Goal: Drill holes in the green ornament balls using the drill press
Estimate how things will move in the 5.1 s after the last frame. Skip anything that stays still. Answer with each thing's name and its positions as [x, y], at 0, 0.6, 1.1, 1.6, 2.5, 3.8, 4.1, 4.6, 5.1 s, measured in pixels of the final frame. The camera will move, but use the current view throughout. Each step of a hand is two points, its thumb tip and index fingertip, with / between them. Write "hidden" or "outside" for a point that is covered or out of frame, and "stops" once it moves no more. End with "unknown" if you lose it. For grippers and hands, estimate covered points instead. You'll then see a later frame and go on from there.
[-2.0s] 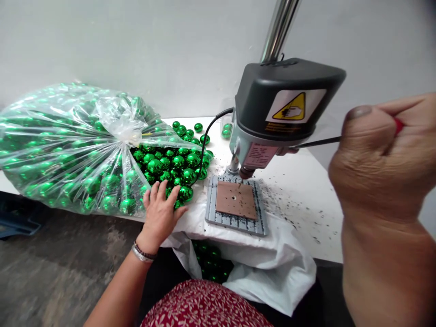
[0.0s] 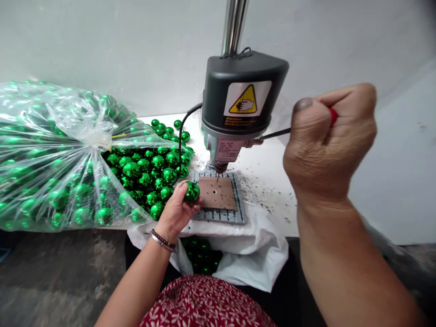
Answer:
drill press lever with red knob: [329, 117] [328, 116] [327, 116] [328, 117] [310, 164] [320, 128] stops
shiny green ornament ball: [191, 192] [206, 186] [209, 185] [216, 188] [216, 188] [211, 199] [210, 266] hidden hidden
shiny green ornament ball: [157, 211] [157, 211] [157, 211] [157, 211] [157, 211] [157, 211] [157, 211] [160, 209] [194, 203]
left hand: [189, 180]/[191, 182] [211, 185]/[205, 177] [216, 189]/[209, 177] [222, 197]/[216, 177] [222, 198]/[218, 179] [219, 210]/[214, 194] [201, 234]/[196, 208] [161, 216]/[160, 200] [190, 196]/[195, 195]
right hand: [316, 95]/[297, 113] [316, 93]/[311, 116] [306, 96]/[315, 115] [307, 99]/[311, 115] [287, 148]/[292, 152] [297, 117]/[298, 122] [295, 119]/[295, 123] [299, 122]/[295, 126] [293, 118]/[293, 124]

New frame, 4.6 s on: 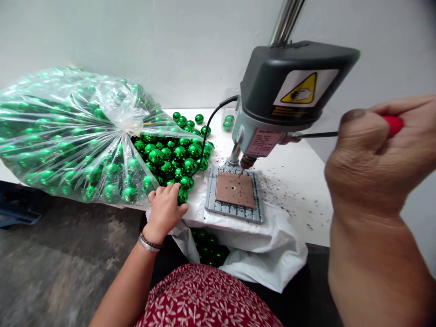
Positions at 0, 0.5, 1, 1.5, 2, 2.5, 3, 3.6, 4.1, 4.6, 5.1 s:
drill press lever with red knob: [391, 126] [390, 125] [391, 125] [389, 125] [389, 129] [372, 154] [349, 174] [366, 157] [387, 127] [389, 130] [385, 135]
shiny green ornament ball: [179, 195] [215, 194] [225, 180] [233, 183] [236, 183] [236, 184] [237, 184] [237, 183] [226, 213] hidden hidden
shiny green ornament ball: [187, 183] [187, 183] [187, 183] [187, 183] [187, 183] [187, 183] [187, 183] [187, 183] [187, 183] [187, 183] [203, 183]
left hand: [180, 202]/[180, 187] [212, 187]/[215, 187] [229, 185]/[222, 174] [234, 191]/[233, 172] [240, 191]/[239, 174] [241, 192]/[237, 175] [241, 193]/[237, 175] [242, 193]/[239, 178] [230, 227]/[230, 202] [186, 191]/[188, 175] [202, 180]/[202, 174]
right hand: [360, 116]/[353, 120] [355, 110]/[351, 118] [357, 109]/[365, 117] [366, 107]/[361, 118] [359, 112]/[361, 120] [344, 137]/[348, 144] [325, 159]/[327, 163] [335, 143]/[341, 147] [351, 117]/[357, 125] [347, 120]/[355, 128] [346, 122]/[354, 127]

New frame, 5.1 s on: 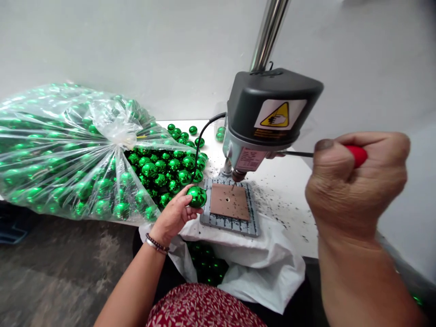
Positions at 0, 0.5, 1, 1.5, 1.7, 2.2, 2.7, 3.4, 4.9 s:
drill press lever with red knob: [354, 156] [356, 157] [355, 156] [353, 155] [353, 156] [352, 165] [352, 168] [335, 188] [355, 148]
shiny green ornament ball: [196, 197] [211, 194] [220, 192] [227, 193] [228, 194] [230, 194] [231, 194] [230, 195] hidden
left hand: [195, 195]/[196, 187] [218, 197]/[213, 186] [223, 198]/[220, 185] [229, 201]/[229, 188] [234, 204]/[232, 189] [235, 205]/[233, 192] [235, 205]/[233, 194] [235, 205]/[233, 195] [190, 185]/[184, 167]
right hand: [320, 144]/[328, 147] [329, 143]/[332, 144] [327, 141]/[330, 146] [330, 139]/[327, 143] [329, 140]/[328, 145] [324, 151]/[328, 156] [321, 154]/[326, 159] [304, 175]/[314, 180] [324, 134]/[330, 141]

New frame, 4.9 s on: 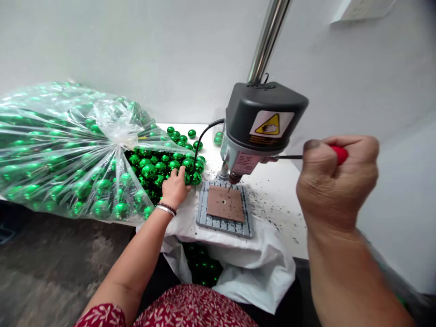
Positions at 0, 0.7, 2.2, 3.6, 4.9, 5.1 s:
drill press lever with red knob: [337, 155] [336, 156] [337, 157] [338, 160] [313, 195] [341, 146]
shiny green ornament ball: [184, 179] [210, 201] [218, 196] [225, 197] stops
left hand: [188, 186]/[183, 168] [216, 204]/[213, 192] [221, 202]/[220, 187] [230, 208]/[229, 188] [230, 208]/[230, 191] [229, 207]/[227, 192]
right hand: [311, 142]/[317, 148] [310, 145]/[316, 150] [314, 141]/[315, 147] [314, 145]/[318, 151] [298, 179]/[303, 183] [315, 139]/[319, 146]

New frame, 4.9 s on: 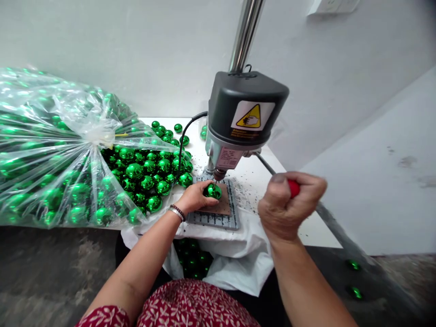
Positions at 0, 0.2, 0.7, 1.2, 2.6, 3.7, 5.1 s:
drill press lever with red knob: [292, 188] [317, 138] [316, 141] [318, 145] [316, 149] [311, 107] [287, 191]
shiny green ornament ball: [213, 192] [210, 193] [187, 252] hidden hidden hidden hidden
shiny green ornament ball: [185, 180] [185, 180] [186, 178] [197, 184] [206, 189] [209, 191] [212, 193]
left hand: [217, 202]/[216, 185] [216, 202]/[213, 187] [187, 184]/[193, 172] [199, 189]/[198, 175] [210, 195]/[207, 180] [213, 201]/[210, 181] [215, 204]/[213, 184]
right hand: [277, 172]/[282, 176] [293, 132]/[297, 139] [291, 130]/[298, 135] [294, 134]/[300, 139] [295, 132]/[298, 142] [292, 97]/[297, 109] [271, 178]/[276, 181]

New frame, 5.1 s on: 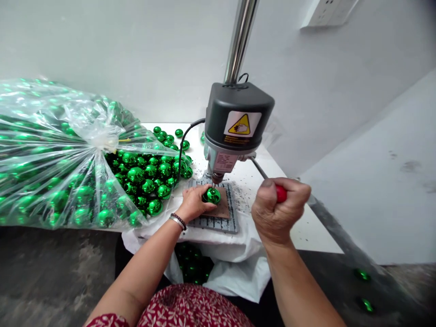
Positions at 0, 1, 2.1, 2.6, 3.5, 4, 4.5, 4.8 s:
drill press lever with red knob: [279, 193] [301, 135] [301, 136] [304, 138] [302, 139] [300, 138] [300, 138] [298, 126]
shiny green ornament ball: [212, 196] [205, 278] hidden hidden hidden hidden hidden hidden
shiny green ornament ball: hidden hidden [191, 187] [191, 195] [203, 194] [203, 191] [207, 192] [207, 193]
left hand: [214, 207]/[213, 187] [187, 177]/[191, 172] [192, 195]/[195, 177] [191, 191]/[192, 184] [205, 199]/[204, 183] [207, 199]/[203, 183] [208, 201]/[209, 183] [209, 199]/[207, 185]
right hand: [265, 181]/[270, 183] [277, 126]/[285, 133] [278, 124]/[285, 135] [283, 126]/[288, 136] [285, 123]/[287, 135] [283, 121]/[284, 134] [283, 124]/[288, 135] [276, 114]/[293, 125]

